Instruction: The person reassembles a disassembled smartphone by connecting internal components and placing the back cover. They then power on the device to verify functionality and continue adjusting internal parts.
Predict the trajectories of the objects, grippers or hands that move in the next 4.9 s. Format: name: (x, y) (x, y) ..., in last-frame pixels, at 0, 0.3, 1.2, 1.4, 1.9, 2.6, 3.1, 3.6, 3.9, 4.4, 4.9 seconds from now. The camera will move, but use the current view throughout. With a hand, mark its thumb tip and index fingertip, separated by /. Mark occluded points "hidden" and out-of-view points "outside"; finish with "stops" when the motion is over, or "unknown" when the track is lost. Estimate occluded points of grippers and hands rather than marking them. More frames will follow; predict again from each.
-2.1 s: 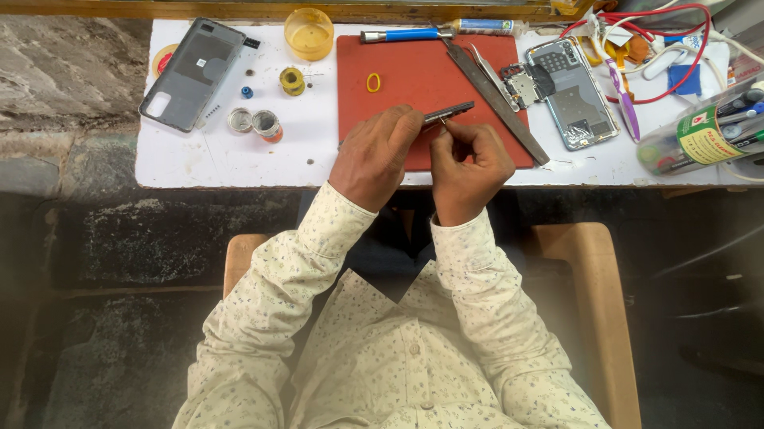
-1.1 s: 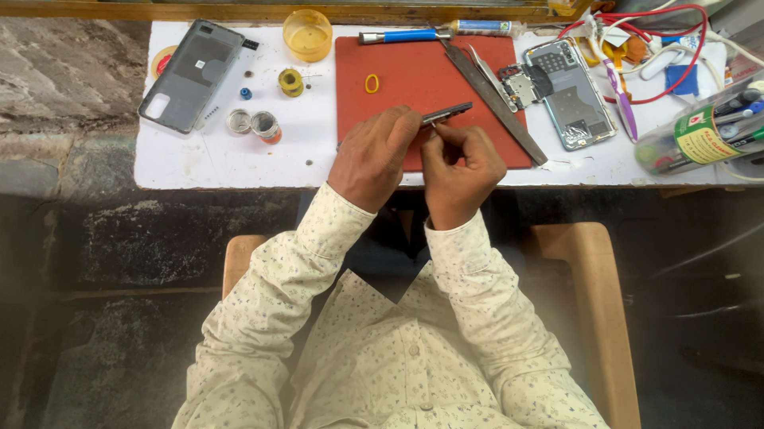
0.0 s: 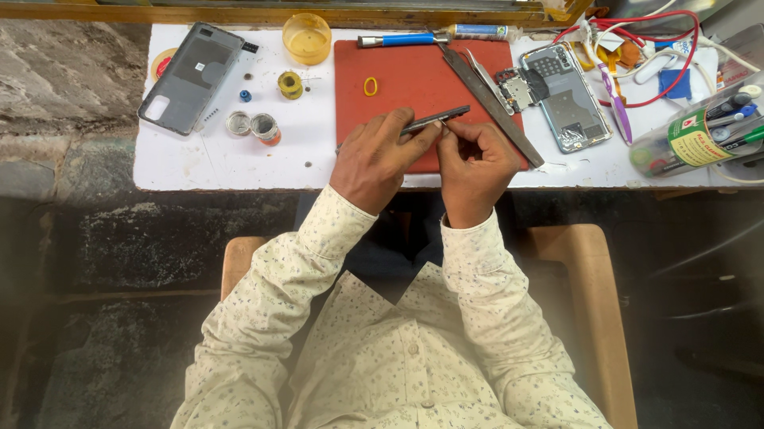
left hand: (410, 145)/(434, 121) (411, 147)/(432, 124) (413, 149)/(434, 125) (413, 148)/(433, 125) (414, 148)/(430, 126) (414, 144)/(422, 133) (411, 137)/(407, 131) (409, 138)/(407, 131) (411, 140)/(409, 133) (399, 140)/(410, 129) (422, 129)/(416, 102)
right hand: (446, 126)/(448, 126) (452, 125)/(453, 126) (445, 128)/(448, 130) (444, 129)/(447, 133) (441, 130)/(444, 132) (442, 130)/(443, 131) (428, 135)/(432, 134) (426, 136)/(429, 136) (425, 137)/(429, 136) (443, 130)/(446, 132) (467, 104)/(471, 102)

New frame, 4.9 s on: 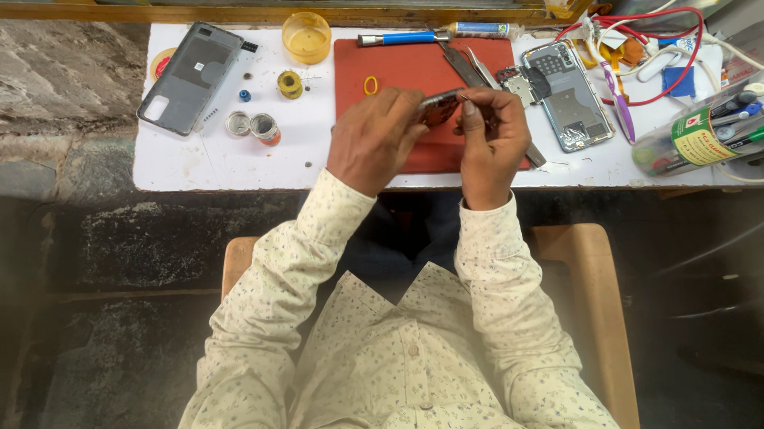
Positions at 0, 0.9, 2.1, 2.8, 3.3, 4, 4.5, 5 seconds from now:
opened smartphone with exposed battery: (408, 114) (394, 112) (394, 111) (395, 113) (398, 117) (400, 125) stops
left hand: (421, 128)/(416, 101) (397, 84)/(395, 64) (393, 86)/(392, 56) (393, 88)/(395, 55) (398, 95)/(398, 63) (408, 135)/(415, 122) (408, 144)/(417, 127) (409, 144)/(418, 127)
right hand: (468, 103)/(471, 100) (461, 91)/(463, 89) (470, 94)/(472, 90) (472, 94)/(474, 91) (473, 94)/(475, 92) (450, 133)/(455, 129) (430, 136)/(435, 131) (432, 135)/(438, 130)

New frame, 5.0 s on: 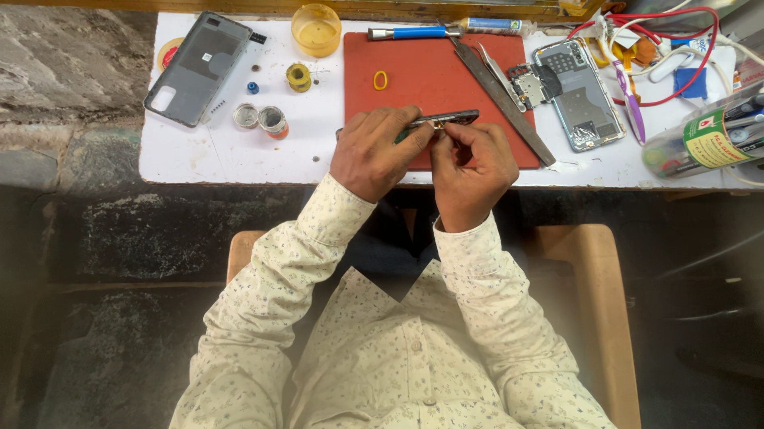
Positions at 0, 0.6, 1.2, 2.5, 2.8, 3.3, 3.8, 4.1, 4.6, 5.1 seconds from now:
right hand: (441, 132)/(447, 127) (457, 125)/(457, 118) stops

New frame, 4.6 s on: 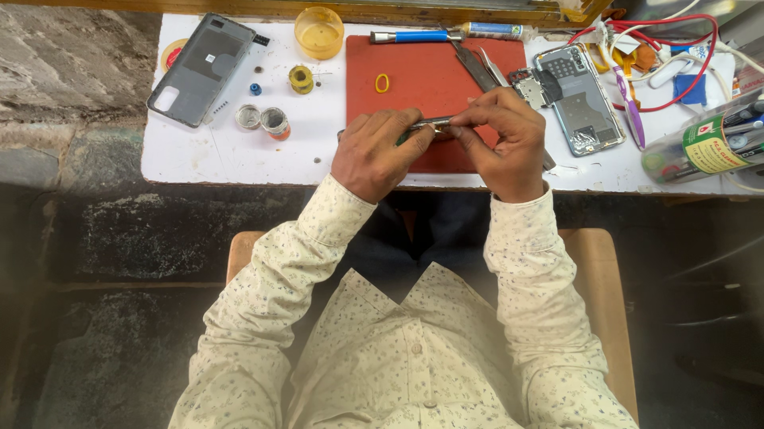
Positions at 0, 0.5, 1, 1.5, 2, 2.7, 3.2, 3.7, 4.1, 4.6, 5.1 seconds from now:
opened smartphone with exposed battery: (411, 127) (414, 127) (412, 126) (413, 123) (412, 123) (411, 124) (414, 121) (459, 96) (494, 168) (459, 140) (447, 128)
left hand: (413, 139)/(425, 130) (417, 137)/(421, 128) (426, 131)/(418, 118) (422, 130)/(419, 114) (421, 132)/(419, 115) (425, 130)/(417, 109) (410, 124)/(416, 79) (456, 108)/(447, 81) (455, 155)/(435, 107) (426, 123)/(416, 105) (407, 132)/(398, 93)
right hand: (451, 130)/(454, 120) (454, 127)/(453, 118) (447, 128)/(449, 120) (435, 134)/(435, 129) (430, 132)/(431, 131) (467, 124)/(474, 119) (515, 106)/(534, 96) (455, 138)/(467, 105) (500, 192)/(458, 168) (536, 143)/(471, 141) (476, 138)/(475, 118)

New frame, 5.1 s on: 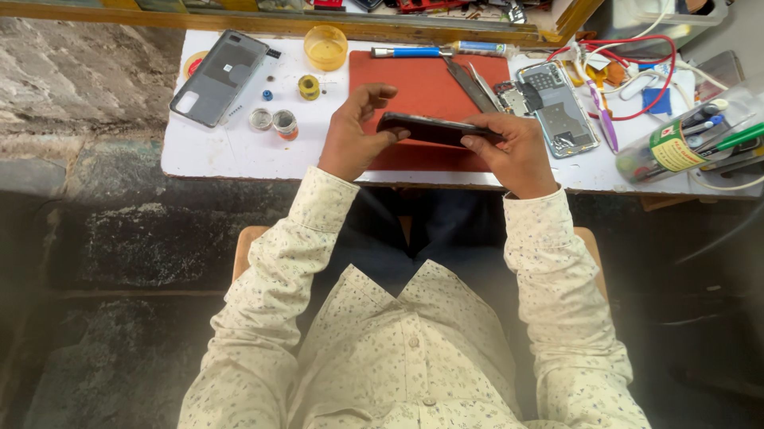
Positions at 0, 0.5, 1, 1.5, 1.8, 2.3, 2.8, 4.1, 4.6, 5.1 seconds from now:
left hand: (404, 133)/(396, 99) (418, 136)/(421, 116) (409, 136)/(423, 119) (412, 136)/(425, 120) (408, 139)/(425, 128) (404, 142)/(425, 130) (410, 142)/(426, 130) stops
right hand: (466, 140)/(465, 123) (458, 142)/(459, 121) (442, 136)/(440, 117) (441, 135)/(434, 120) (453, 126)/(449, 119) (442, 130)/(440, 127) stops

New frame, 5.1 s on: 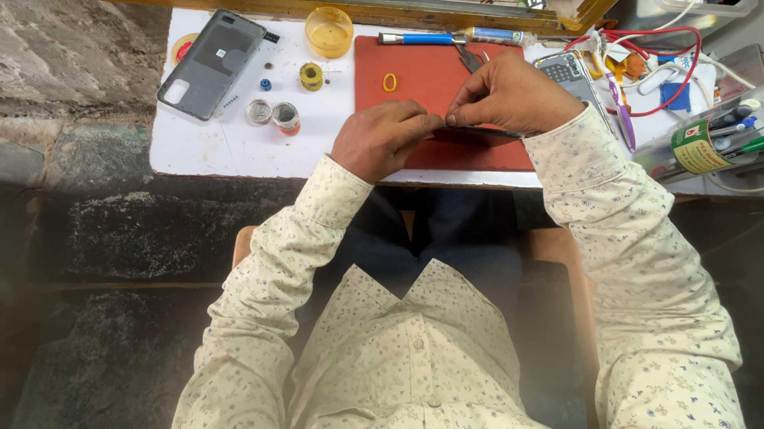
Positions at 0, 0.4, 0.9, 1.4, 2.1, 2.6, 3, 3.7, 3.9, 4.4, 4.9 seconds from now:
opened smartphone with exposed battery: (448, 132) (448, 133) (448, 134) (448, 134) (449, 133) (449, 125) (485, 146) (474, 247) (474, 263) (469, 270) (497, 270)
left hand: (422, 134)/(439, 121) (421, 134)/(438, 120) (422, 134)/(440, 121) (422, 134)/(439, 121) (421, 134)/(439, 121) (428, 130)/(426, 73) (425, 147)/(422, 119) (442, 247)/(435, 195) (446, 258)/(446, 239) (432, 261)/(439, 249) (479, 279)/(481, 253)
right hand: (456, 124)/(455, 119) (455, 122)/(454, 118) (455, 123)/(454, 119) (455, 123)/(453, 119) (453, 122)/(451, 118) (465, 134)/(463, 119) (504, 172)/(497, 156) (491, 266)/(494, 253) (492, 273)/(491, 260) (487, 281)/(490, 266) (512, 284)/(513, 271)

